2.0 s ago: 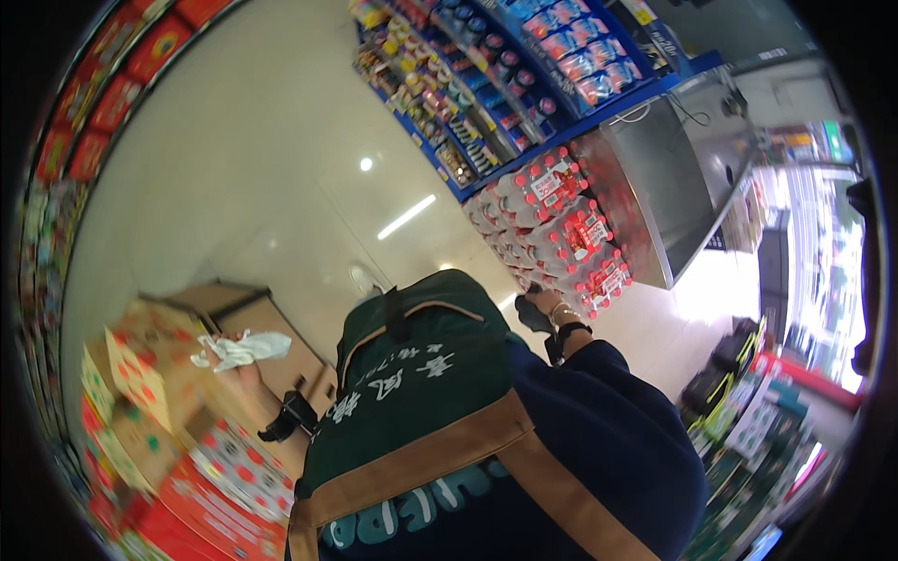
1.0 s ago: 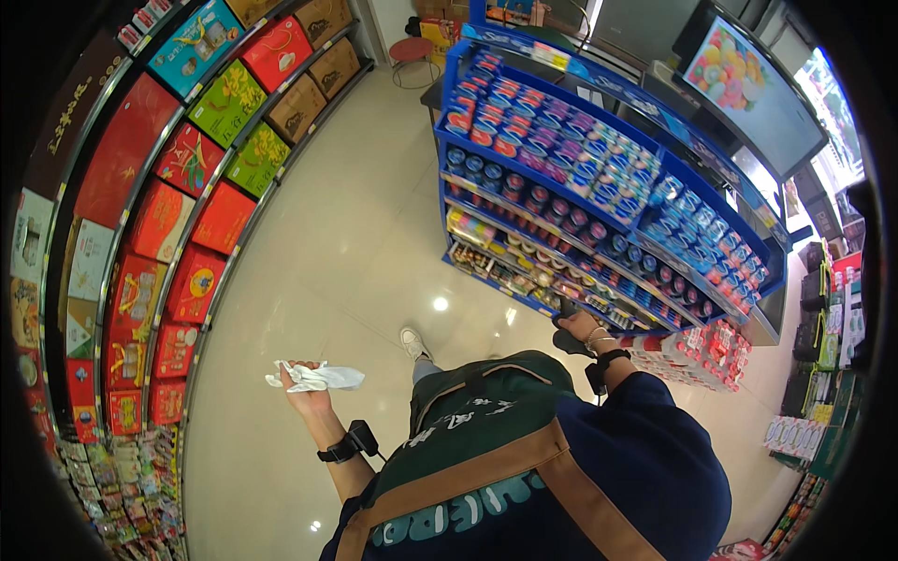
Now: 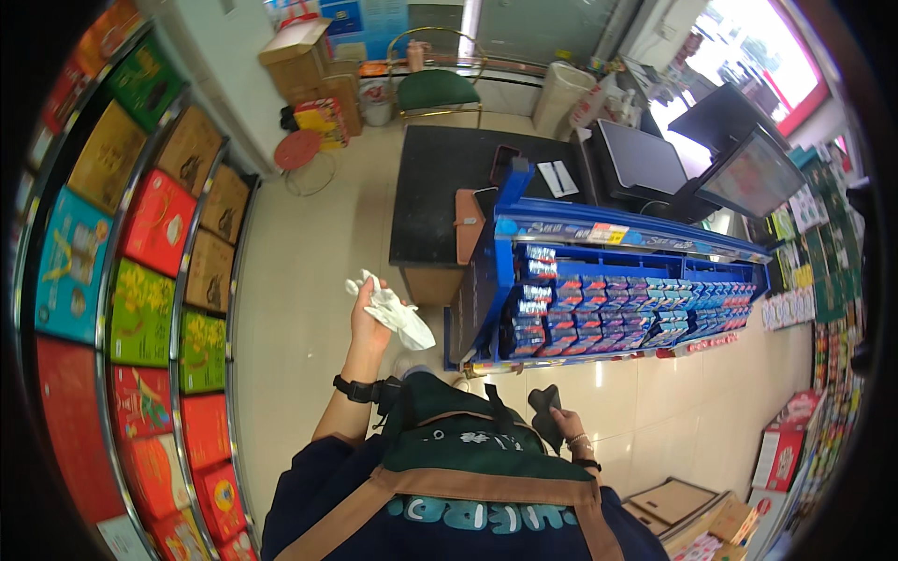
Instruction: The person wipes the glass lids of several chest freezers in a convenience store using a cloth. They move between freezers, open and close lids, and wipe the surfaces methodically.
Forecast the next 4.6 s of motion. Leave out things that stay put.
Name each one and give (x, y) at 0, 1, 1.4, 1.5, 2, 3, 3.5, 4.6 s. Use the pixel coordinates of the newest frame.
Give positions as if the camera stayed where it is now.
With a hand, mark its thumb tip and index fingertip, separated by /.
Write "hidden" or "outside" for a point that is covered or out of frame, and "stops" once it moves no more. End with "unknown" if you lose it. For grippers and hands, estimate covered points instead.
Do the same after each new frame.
crumpled white wipe: (396, 316) (430, 226) hidden hidden hidden hidden hidden hidden
dark gray and yellow-green cleaning cloth: (544, 415) (470, 496) (445, 519) hidden hidden hidden hidden (783, 428)
left hand: (368, 278)/(380, 282) (426, 376)/(433, 369) (517, 419)/(519, 411) (515, 409)/(514, 401) (555, 384)/(551, 378) (653, 402)/(646, 405) (722, 354)/(718, 352) (766, 380)/(763, 377)
right hand: (551, 411)/(552, 421) (427, 501)/(416, 506) (444, 519)/(437, 520) (439, 514)/(435, 513) (512, 519)/(505, 520) (660, 503)/(653, 506) (721, 463)/(713, 469) (787, 429)/(781, 435)

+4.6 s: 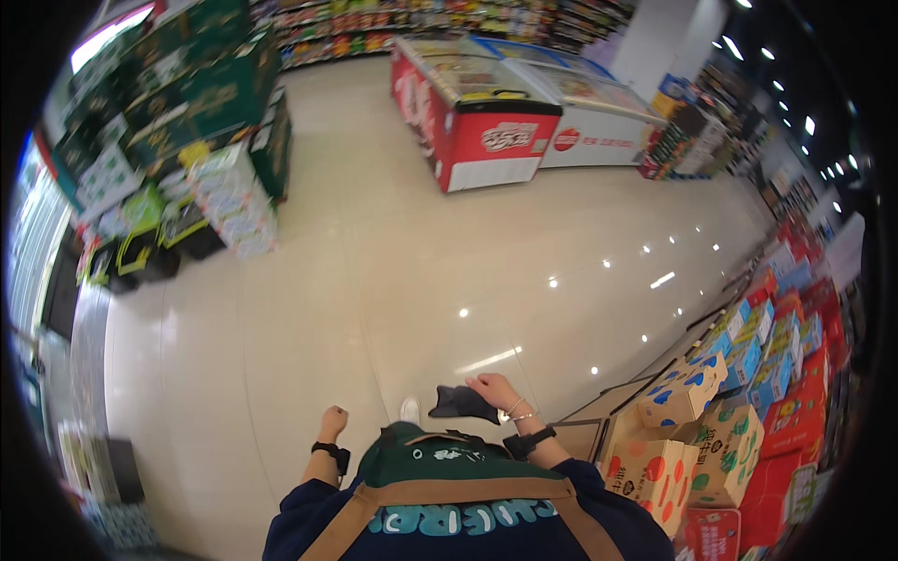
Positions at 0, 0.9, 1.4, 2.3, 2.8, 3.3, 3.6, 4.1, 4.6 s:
dark gray and yellow-green cleaning cloth: (463, 404) (487, 132) (437, 71) (462, 65) (476, 65) (505, 66) (478, 73) (478, 76) (478, 62)
left hand: (348, 412)/(344, 413) (471, 156)/(471, 161) (439, 100)/(440, 99) (460, 76)/(462, 68) (479, 82)/(482, 73) (511, 100)/(520, 97) (474, 97)/(490, 97) (480, 90)/(482, 90) (473, 91)/(480, 87)
right hand: (468, 380)/(481, 392) (493, 168)/(497, 174) (434, 108)/(436, 103) (482, 69)/(487, 71) (500, 121)/(505, 128) (504, 124)/(503, 135) (505, 123)/(502, 133) (506, 124)/(505, 136) (456, 63)/(459, 62)

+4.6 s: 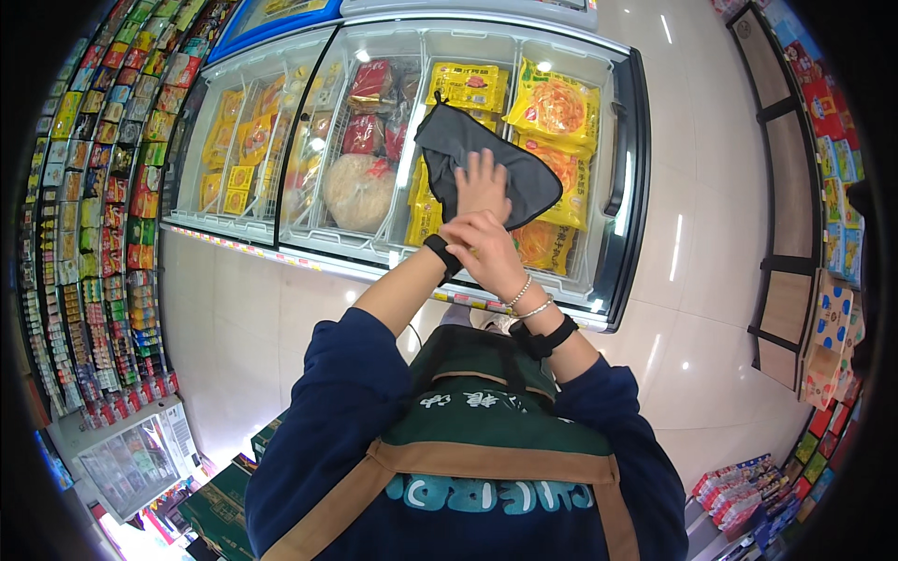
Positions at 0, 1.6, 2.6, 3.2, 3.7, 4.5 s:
dark gray and yellow-green cleaning cloth: (484, 168) (432, 207) stops
left hand: (504, 200)/(497, 170) (534, 126)/(538, 130) (513, 107)/(516, 108) (559, 214)/(558, 207) (566, 336)/(565, 329) (577, 301)/(580, 294)
right hand: (455, 249)/(451, 231) (459, 281)/(468, 272) (433, 292)/(443, 269) (473, 300)/(478, 285) (432, 279)/(437, 278) (436, 330)/(429, 303)

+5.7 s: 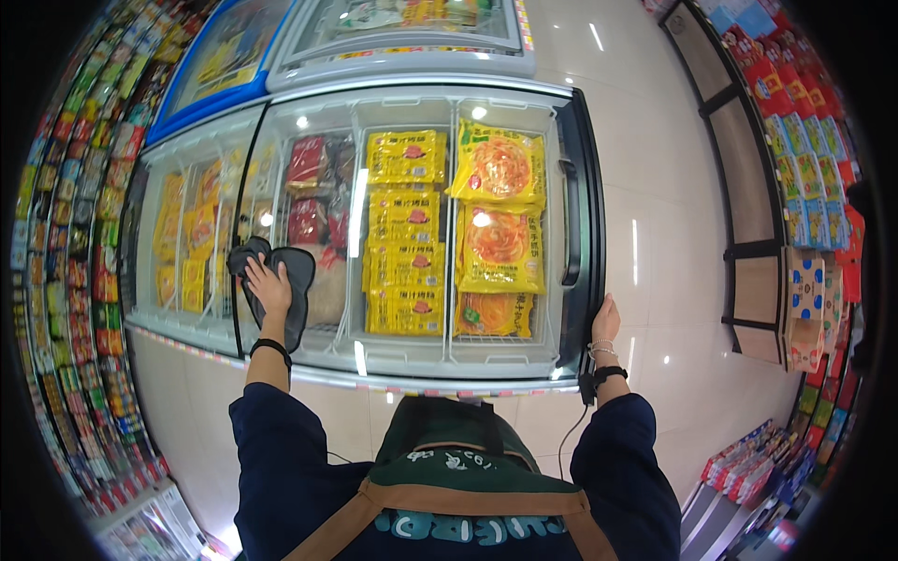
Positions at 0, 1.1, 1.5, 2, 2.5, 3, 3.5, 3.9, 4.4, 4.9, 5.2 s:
dark gray and yellow-green cleaning cloth: (278, 283) (583, 267) (492, 124) (561, 163) (549, 319) (501, 383) (291, 348) (223, 342) (206, 284) (219, 198) (237, 128)
left hand: (281, 261)/(258, 251) (561, 336)/(573, 310) (488, 165)/(492, 138) (545, 213)/(539, 199) (521, 353)/(539, 340) (485, 392)/(507, 371) (336, 335)/(324, 321) (288, 345)/(288, 322) (287, 295)/(274, 265) (298, 213)/(286, 184) (309, 141)/(298, 118)
right hand: (609, 294)/(602, 302) (605, 306)/(595, 314) (603, 304)/(594, 313) (602, 305)/(594, 312) (606, 300)/(597, 306) (622, 369)/(620, 361) (532, 373)/(529, 366) (416, 371)/(422, 359) (345, 355)/(356, 338) (326, 284)/(358, 261) (322, 279)/(351, 267)

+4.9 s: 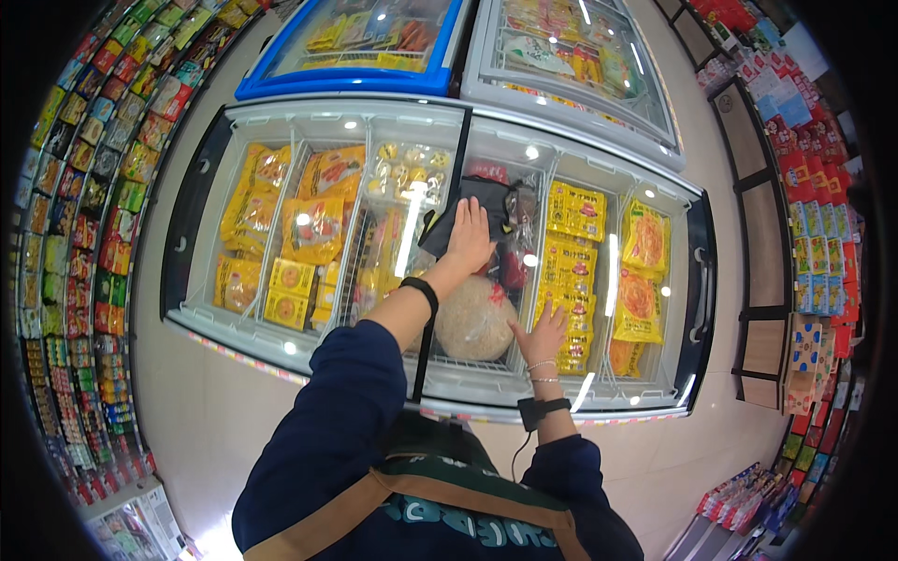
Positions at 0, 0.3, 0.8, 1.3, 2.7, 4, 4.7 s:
dark gray and yellow-green cleaning cloth: (471, 213) (482, 144) (593, 231) (394, 119) (373, 199) (226, 206) (342, 322)
left hand: (491, 244)/(481, 209) (501, 169)/(488, 140) (590, 240)/(597, 234) (379, 141)/(380, 124) (387, 233)/(389, 214) (245, 232)/(236, 203) (322, 335)/(345, 324)
right hand: (513, 323)/(550, 304) (511, 318)/(549, 310) (511, 324)/(551, 316) (517, 320)/(553, 311) (522, 306)/(558, 300) (449, 296)/(481, 291) (451, 309)/(490, 300)

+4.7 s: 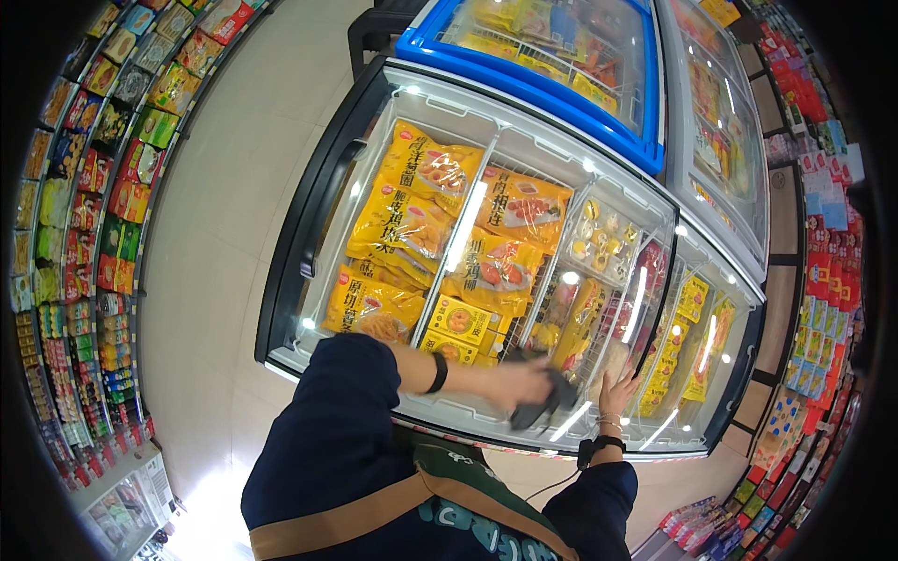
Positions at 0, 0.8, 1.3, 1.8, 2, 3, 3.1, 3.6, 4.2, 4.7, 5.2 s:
dark gray and yellow-green cleaning cloth: (542, 391) (429, 86) (650, 279) (365, 249) (346, 265) (324, 246) (324, 234) (347, 173) (406, 90) (367, 110) outside
left hand: (516, 401)/(543, 393) (461, 97)/(447, 84) (634, 319)/(637, 316) (379, 291)/(387, 266) (347, 309)/(348, 292) (325, 276)/(328, 273) (326, 266)/(331, 264) (345, 197)/(355, 185) (401, 110)/(414, 95) (378, 96)/(385, 106) outside
right hand: (606, 372)/(634, 369) (594, 384)/(627, 380) (595, 378)/(628, 376) (608, 359)/(637, 357) (594, 356)/(623, 347) (398, 358)/(461, 338) (401, 362)/(463, 343) (400, 376)/(456, 360) (300, 364)/(333, 386) (291, 195)/(323, 211) (382, 92)/(411, 105)

